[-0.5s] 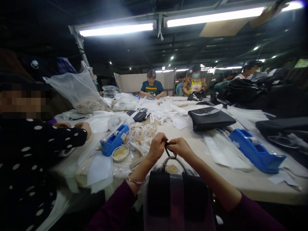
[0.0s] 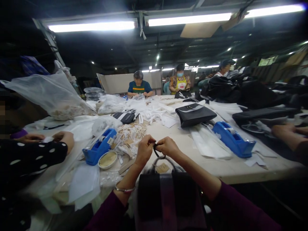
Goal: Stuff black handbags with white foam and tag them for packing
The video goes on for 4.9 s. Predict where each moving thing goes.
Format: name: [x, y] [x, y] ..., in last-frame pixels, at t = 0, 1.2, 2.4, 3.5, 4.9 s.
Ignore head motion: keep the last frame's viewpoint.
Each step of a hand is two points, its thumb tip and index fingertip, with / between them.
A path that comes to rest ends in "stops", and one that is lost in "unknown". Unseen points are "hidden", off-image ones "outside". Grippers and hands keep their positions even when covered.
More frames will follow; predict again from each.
black leather strap tag: [155, 148] [158, 146] [156, 137] hidden hidden
white wrapping sheet: [85, 183] [85, 183] [85, 183] [81, 185] [70, 178]
left hand: [154, 143]/[155, 143] [158, 145]/[156, 145] [154, 134]/[154, 131] [89, 183]/[94, 176] [86, 185]/[89, 175]

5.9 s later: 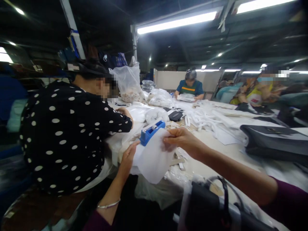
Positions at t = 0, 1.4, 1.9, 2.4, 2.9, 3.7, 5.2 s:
black leather strap tag: hidden [252, 214] outside outside outside outside [223, 204]
white wrapping sheet: [154, 157] outside outside outside outside outside [247, 204]
left hand: [139, 147]/[142, 143] outside outside outside unknown
right hand: [158, 141]/[158, 146] outside/[254, 222] [283, 228]/[265, 209] outside outside [251, 203]/[254, 205] [245, 197]/[246, 197]

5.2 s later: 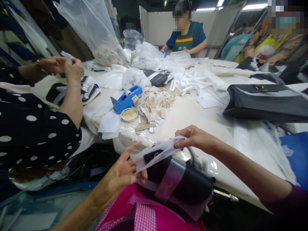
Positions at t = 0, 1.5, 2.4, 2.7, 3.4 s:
white wrapping sheet: [155, 154] [156, 148] [153, 157] [154, 156] [153, 165]
left hand: [141, 176]/[142, 145] [143, 153]/[142, 150] [138, 166]/[134, 173] [138, 165]/[132, 171] [135, 175]/[133, 188]
right hand: [175, 148]/[179, 148] [177, 146]/[172, 142] [178, 148]/[172, 144] [180, 147]/[175, 146] [173, 154]/[180, 148]

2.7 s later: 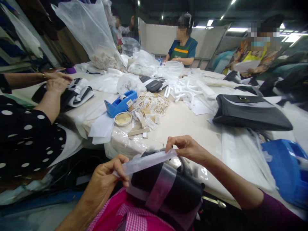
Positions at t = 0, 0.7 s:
white wrapping sheet: [145, 162] [144, 172]
left hand: [128, 172]/[122, 179] [125, 184]/[122, 198]
right hand: [171, 154]/[167, 152] [165, 160]/[171, 155]

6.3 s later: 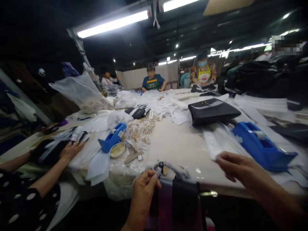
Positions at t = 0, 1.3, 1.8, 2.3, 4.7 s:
black handbag with wrapped handles: [174, 204] [174, 204] [174, 204] [174, 204] [165, 210]
white wrapping sheet: [155, 186] [153, 215] [150, 205] [152, 200] [153, 197]
left hand: [160, 174]/[160, 179] [155, 181]/[157, 179] [155, 183]/[152, 178] unknown
right hand: [203, 163]/[209, 171] [166, 181]/[162, 173] [163, 181]/[157, 175] [155, 179]/[151, 182] outside/[202, 202]

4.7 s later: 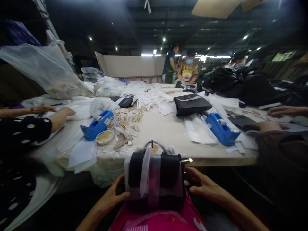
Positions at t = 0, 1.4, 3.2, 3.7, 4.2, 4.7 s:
black handbag with wrapped handles: [155, 180] [155, 178] hidden [155, 140] stops
left hand: [128, 192]/[130, 175] [132, 195]/[136, 174] unknown
right hand: [190, 189]/[183, 169] [184, 201]/[178, 174] unknown

